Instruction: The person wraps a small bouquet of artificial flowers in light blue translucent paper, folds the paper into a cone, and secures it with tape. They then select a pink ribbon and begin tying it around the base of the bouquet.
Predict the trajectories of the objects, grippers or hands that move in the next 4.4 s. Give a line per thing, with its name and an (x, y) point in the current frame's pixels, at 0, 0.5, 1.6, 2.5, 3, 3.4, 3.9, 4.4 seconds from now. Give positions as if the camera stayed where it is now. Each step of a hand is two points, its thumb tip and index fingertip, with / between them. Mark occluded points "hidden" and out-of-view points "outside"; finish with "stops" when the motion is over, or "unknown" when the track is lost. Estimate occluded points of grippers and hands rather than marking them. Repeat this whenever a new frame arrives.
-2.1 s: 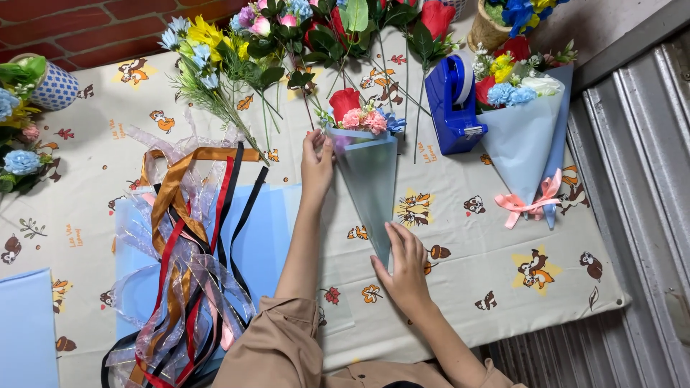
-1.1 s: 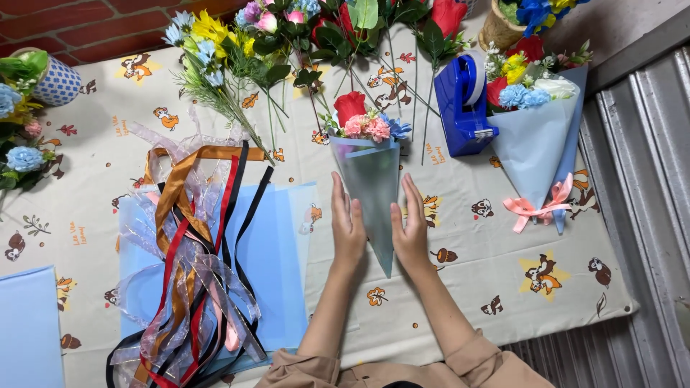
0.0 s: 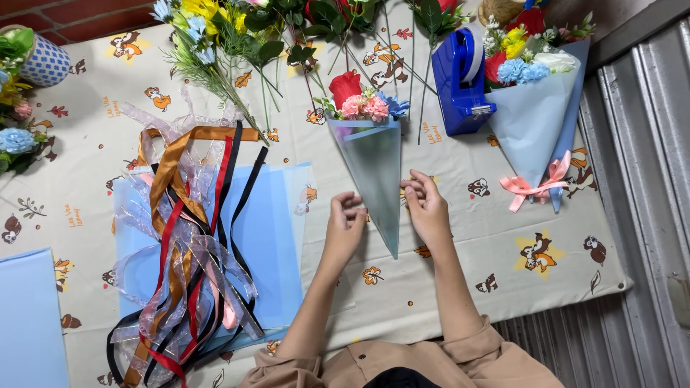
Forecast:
black ribbon: (236, 213) (236, 213) (236, 213) (236, 213) (236, 213) (236, 213) (236, 213) (241, 230)
left hand: (361, 210)/(351, 194) (380, 229)/(363, 209) (389, 243)/(384, 235) (321, 227)/(325, 218) (213, 241)/(203, 226) (176, 252)/(153, 241) (174, 246)/(165, 241) (216, 241)/(214, 231)
right hand: (410, 188)/(412, 171) (404, 196)/(406, 178) (378, 218)/(399, 178) (378, 212)/(398, 184) (301, 245)/(290, 236) (290, 258)/(284, 246) (283, 255)/(276, 244) (249, 240)/(237, 238)

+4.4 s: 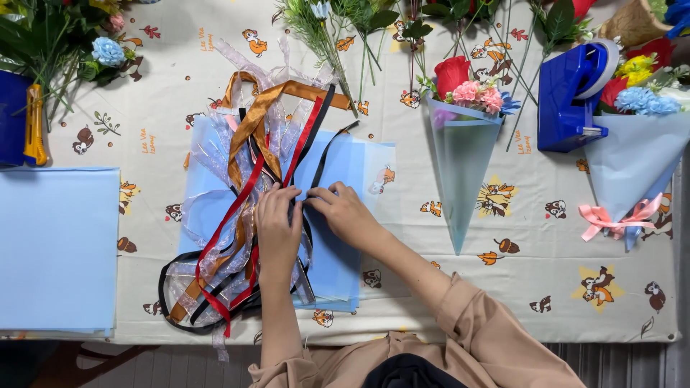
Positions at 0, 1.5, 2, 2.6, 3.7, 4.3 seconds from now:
black ribbon: (308, 196) (451, 222) (322, 187) (260, 178) (268, 176) (268, 176)
sheer lilac ribbon: (299, 226) (299, 226) (302, 227) (305, 230) (427, 204) (470, 228)
left hand: (299, 202)/(300, 191) (410, 222)/(406, 226) (293, 185)/(287, 173) (225, 195)/(214, 174) (323, 212)/(332, 207) (387, 226)/(389, 222)
right hand: (324, 208)/(312, 203) (530, 229)/(526, 228) (396, 240)/(387, 230) (318, 240)/(317, 239) (586, 205)/(562, 212) (599, 243)/(597, 237)

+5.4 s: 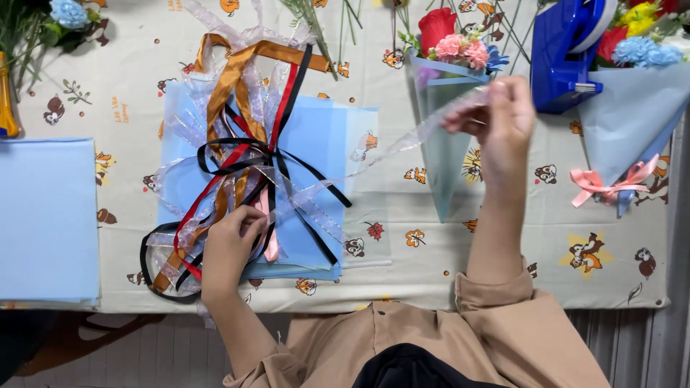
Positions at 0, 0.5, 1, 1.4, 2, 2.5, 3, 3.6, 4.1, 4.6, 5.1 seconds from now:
sheer lilac ribbon: (386, 153) (307, 140) stops
pink satin ribbon: (266, 210) (249, 208) (233, 200) (255, 191) (356, 208) (468, 218) (474, 202) (478, 194) (465, 193) (475, 193) (468, 197)
left hand: (265, 223)/(267, 221) (262, 217)/(253, 217) (235, 204)/(233, 204) (289, 215)/(292, 213) (274, 204)/(277, 205) (361, 211)/(355, 214) (346, 186)/(354, 184) (342, 181)/(348, 176) (335, 185)/(331, 170) (386, 182)/(387, 171) (427, 213)/(426, 204)
right hand: (501, 87)/(490, 92) (314, 106)/(322, 51) (331, 159)/(328, 113) (307, 216)/(278, 172) (441, 196)/(441, 204) (559, 223)/(550, 224) (565, 225)/(563, 221) (577, 211)/(583, 204) (559, 206)/(571, 198) (531, 201)/(539, 190) (472, 206)/(469, 199)

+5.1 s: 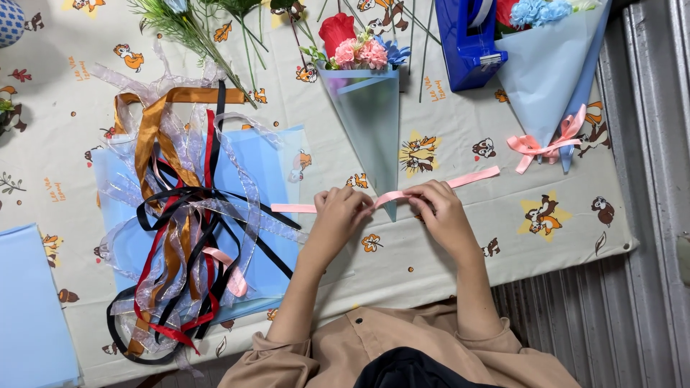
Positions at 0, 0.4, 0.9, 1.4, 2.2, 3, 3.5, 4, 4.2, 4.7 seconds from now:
pink satin ribbon: (388, 196) (395, 255) (380, 224) (368, 195) (372, 191) (395, 179) (392, 185) (391, 198) (392, 191) (392, 182)
left hand: (371, 214)/(368, 205) (376, 271)/(378, 270) (372, 221)/(375, 230) (362, 188)/(370, 195) (349, 190)/(350, 191) (345, 182)/(340, 174) (342, 189)/(341, 193) (340, 205)/(348, 202) (339, 195)/(351, 191) (331, 189)/(343, 180)
right hand: (409, 199)/(405, 192) (393, 198)/(402, 181) (388, 207)/(406, 177) (376, 212)/(396, 180) (396, 208)/(402, 204) (435, 174)/(434, 163) (441, 180)/(439, 172) (453, 193)/(443, 187) (458, 179)/(441, 187) (452, 170)/(439, 173)

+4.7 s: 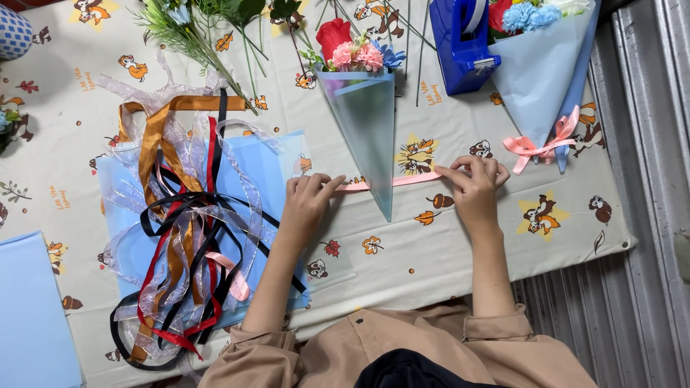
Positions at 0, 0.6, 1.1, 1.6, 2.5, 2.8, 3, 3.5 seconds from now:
pink satin ribbon: (390, 182) (386, 180) (381, 180) (388, 184) (394, 170) (390, 182) (391, 182) (376, 163)
left hand: (331, 190)/(342, 181) (281, 182)/(293, 178) (287, 183)/(283, 184) (356, 168)/(351, 148) (395, 173)/(395, 168) (374, 155)/(383, 159) (378, 160)/(386, 159) (387, 176)/(387, 179)
right hand: (448, 169)/(436, 172) (462, 166)/(455, 165) (453, 170)/(453, 162) (410, 175)/(411, 158) (394, 169)/(398, 167) (421, 163)/(416, 152) (425, 169)/(417, 157) (384, 176)/(374, 169)

